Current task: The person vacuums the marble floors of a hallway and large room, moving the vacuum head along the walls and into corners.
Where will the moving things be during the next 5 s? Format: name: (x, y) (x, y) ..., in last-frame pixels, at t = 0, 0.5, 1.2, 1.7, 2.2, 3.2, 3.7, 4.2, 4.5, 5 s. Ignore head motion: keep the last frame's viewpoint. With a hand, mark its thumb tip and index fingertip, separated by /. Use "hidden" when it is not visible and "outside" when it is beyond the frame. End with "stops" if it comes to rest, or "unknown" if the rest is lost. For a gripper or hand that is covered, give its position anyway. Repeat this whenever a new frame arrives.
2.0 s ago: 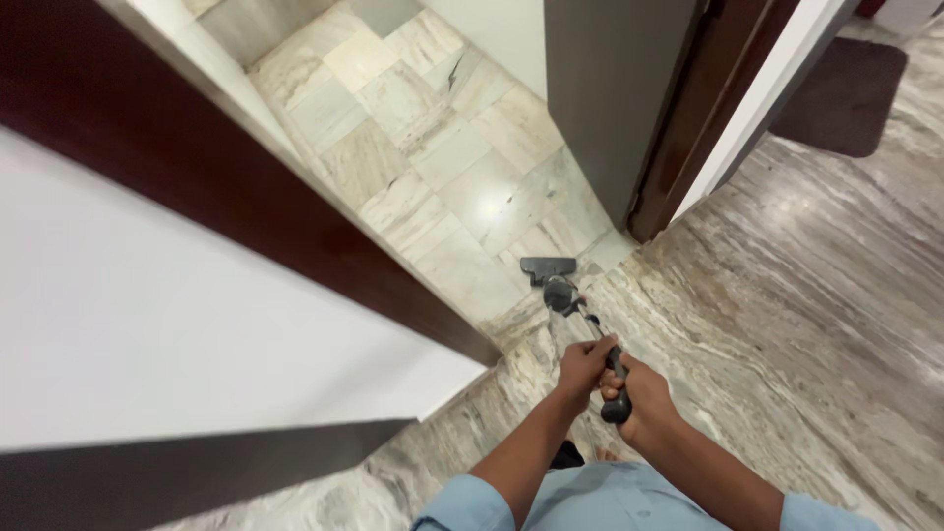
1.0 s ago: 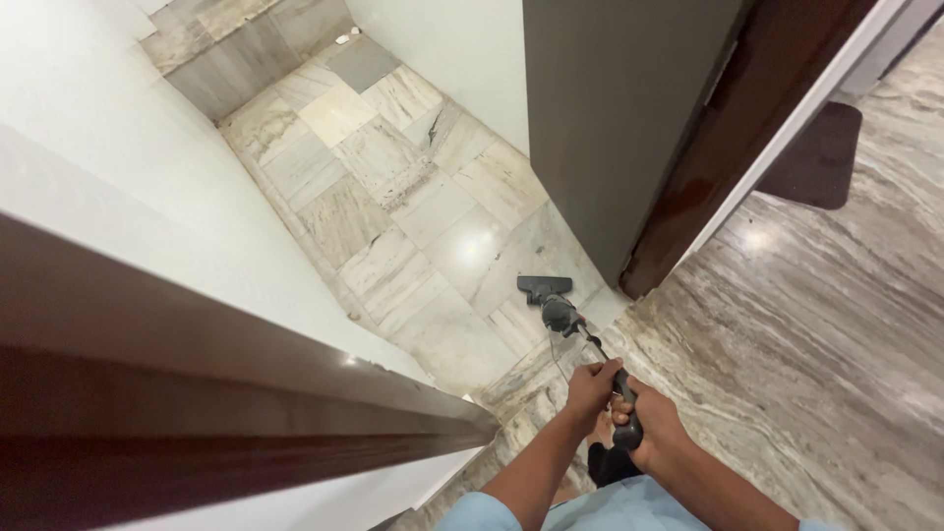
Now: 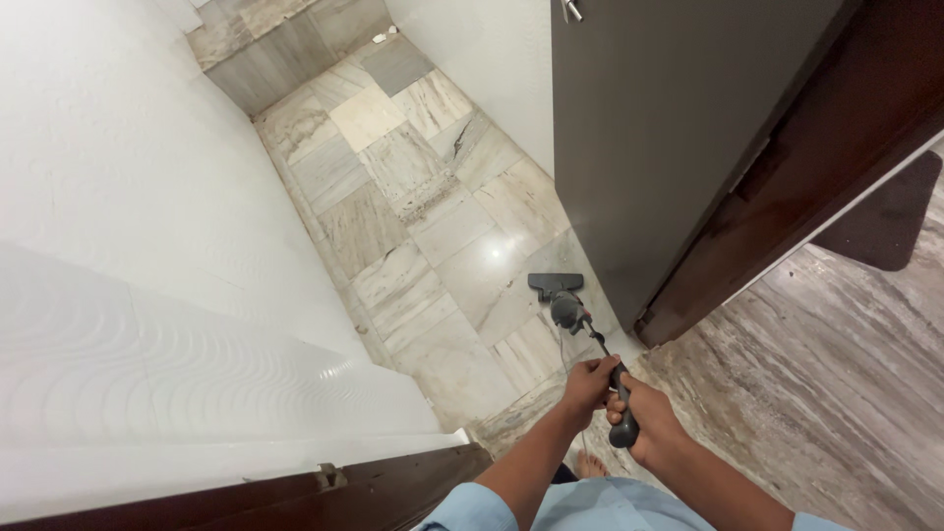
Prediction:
gray stick vacuum cleaner: (568, 313) (563, 277) (549, 233) (555, 203) (557, 178) (531, 144) (520, 132) (521, 120) (521, 111) (518, 100)
left hand: (613, 356)/(620, 372) (611, 324)/(618, 345) (610, 279)/(615, 301) (631, 244)/(632, 264) (623, 218)/(625, 238) (598, 179)/(598, 200) (593, 165)/(591, 188) (593, 152)/(591, 173) (596, 144)/(593, 161) (583, 127)/(583, 145)
right hand: (626, 375)/(616, 383) (621, 340)/(613, 352) (617, 290)/(614, 306) (633, 252)/(630, 269) (622, 223)/(621, 237) (599, 189)/(596, 205) (594, 183)/(594, 199) (593, 169)/(597, 181) (596, 162)/(599, 173) (591, 142)/(591, 156)

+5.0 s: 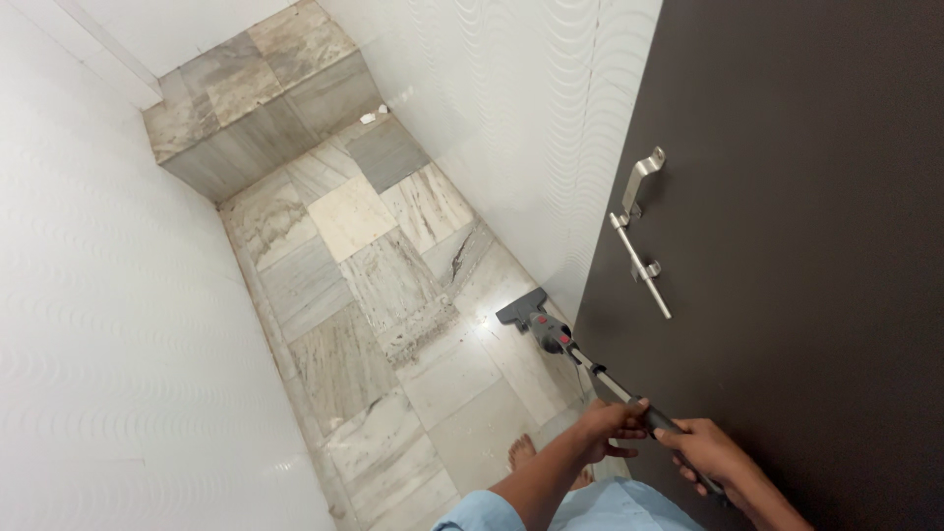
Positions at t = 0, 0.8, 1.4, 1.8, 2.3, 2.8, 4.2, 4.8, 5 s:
gray stick vacuum cleaner: (552, 333) (522, 310) (511, 299) (506, 280) (502, 258) (486, 239) (442, 196) (428, 163) (424, 160)
left hand: (647, 401)/(645, 421) (622, 370)/(619, 390) (604, 354)/(601, 375) (596, 329)/(594, 350) (581, 302)/(584, 320) (562, 276)/(564, 295) (510, 224)/(514, 242) (490, 189)/(497, 206) (483, 184)/(490, 200)
right hand: (662, 433)/(659, 445) (628, 397)/(633, 411) (611, 380)/(618, 395) (602, 354)/(605, 367) (588, 326)/(595, 339) (568, 297)/(575, 310) (516, 244)/(527, 254) (492, 204)/(499, 217) (488, 203)/(495, 215)

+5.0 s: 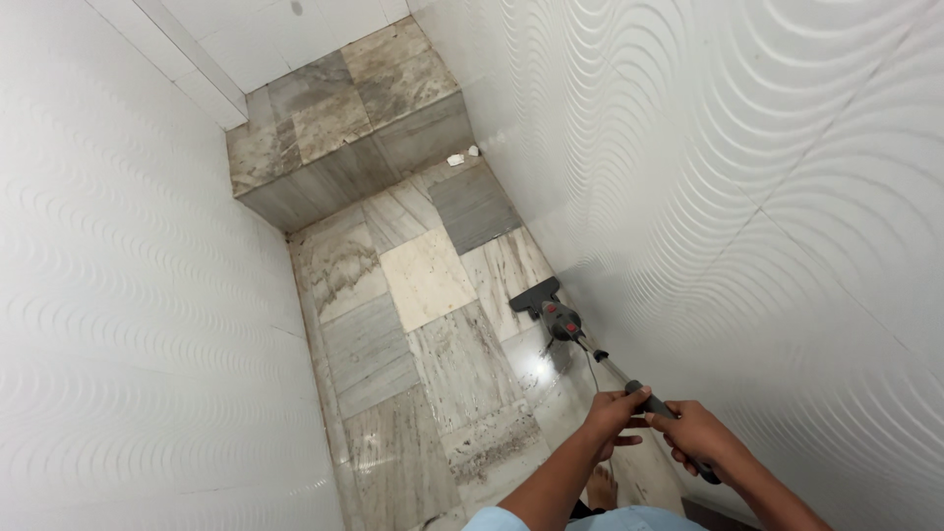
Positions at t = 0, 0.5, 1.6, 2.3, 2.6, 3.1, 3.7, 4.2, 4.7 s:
gray stick vacuum cleaner: (562, 322) (543, 295) (500, 251) (493, 206) (493, 196) (485, 181) (463, 162) (450, 153) (446, 142)
left hand: (647, 388)/(651, 405) (627, 355)/(627, 373) (571, 298)/(575, 309) (553, 240)/(558, 254) (553, 229)/(557, 242) (545, 213)/(546, 223) (523, 185)/(525, 200) (509, 175)/(512, 189) (501, 146)/(511, 168)
right hand: (650, 415)/(658, 435) (629, 379)/(636, 399) (569, 314)/(578, 333) (560, 249)/(560, 273) (555, 234)/(560, 261) (545, 219)/(554, 243) (522, 203)/(534, 218) (506, 200)/(519, 208) (520, 179)/(526, 178)

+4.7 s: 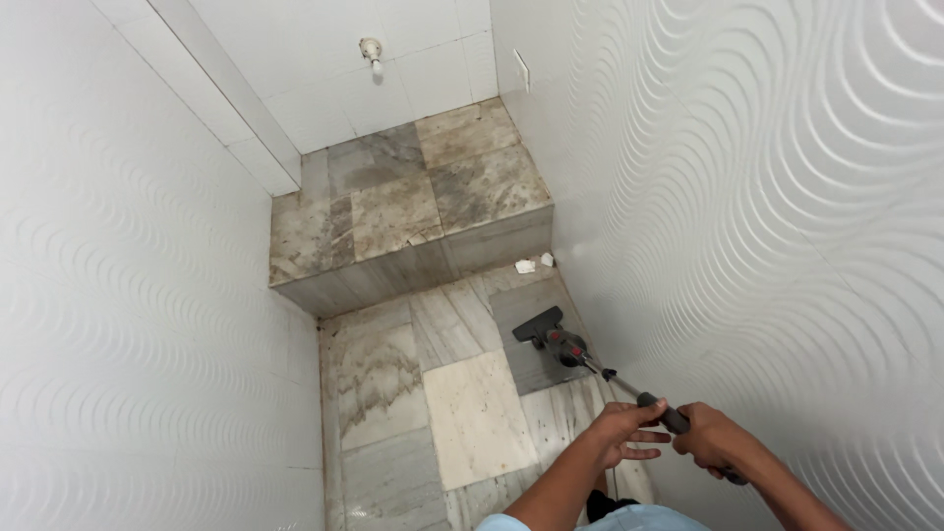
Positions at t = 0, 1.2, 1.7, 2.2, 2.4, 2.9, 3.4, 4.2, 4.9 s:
gray stick vacuum cleaner: (568, 348) (553, 289) (528, 269) (498, 254) (488, 247) (471, 229) (442, 228) (388, 238) (344, 253)
left hand: (664, 401)/(662, 416) (635, 311)/(628, 312) (611, 263)/(607, 273) (587, 244)/(584, 253) (575, 226)/(574, 236) (561, 193)/(555, 206) (533, 190)/(530, 204) (459, 191)/(462, 202) (399, 200)/(402, 204)
right hand: (682, 447)/(683, 436) (670, 349)/(663, 336) (657, 294)/(642, 284) (636, 243)/(607, 239) (624, 218)/(593, 216) (609, 185)/(582, 189) (544, 181)/(560, 176) (472, 174)/(483, 177) (409, 172)/(415, 165)

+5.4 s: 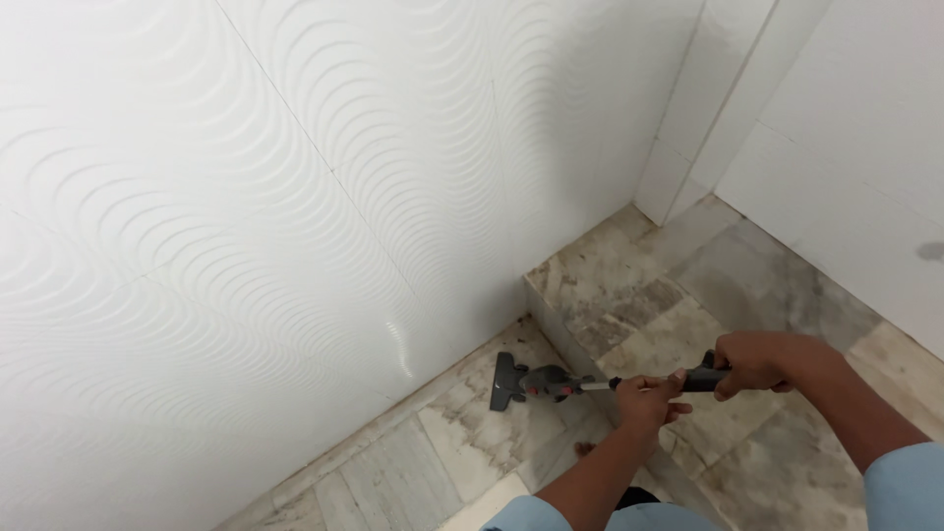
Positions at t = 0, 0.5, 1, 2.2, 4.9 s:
gray stick vacuum cleaner: (550, 383) (532, 362) (480, 373) (369, 448) outside
left hand: (681, 369)/(674, 385) (649, 320)/(645, 335) (580, 313)/(581, 328) (466, 360)/(461, 373) outside
right hand: (722, 400)/(733, 390) (691, 331)/(692, 313) (619, 316)/(617, 299) (493, 359)/(491, 347) unknown

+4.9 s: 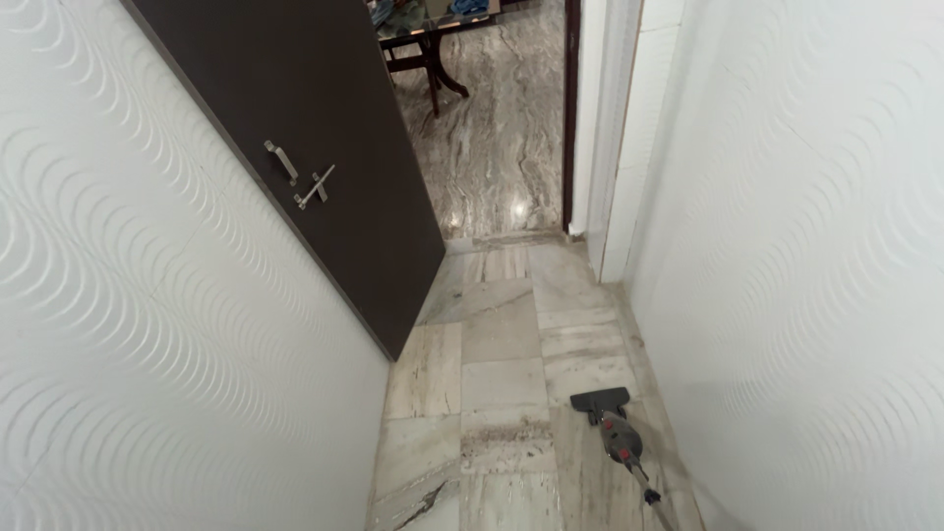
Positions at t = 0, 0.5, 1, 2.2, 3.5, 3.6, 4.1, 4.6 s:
gray stick vacuum cleaner: (621, 440) (612, 387) (592, 348) (554, 283) (523, 200) (519, 196) (504, 183) (502, 164)
left hand: (711, 525)/(700, 517) (687, 451)/(681, 447) (652, 420)/(642, 415) (614, 320)/(607, 333) (568, 234)/(561, 247) (561, 229)/(555, 243) (536, 218)/(536, 223) (530, 197)/(530, 202)

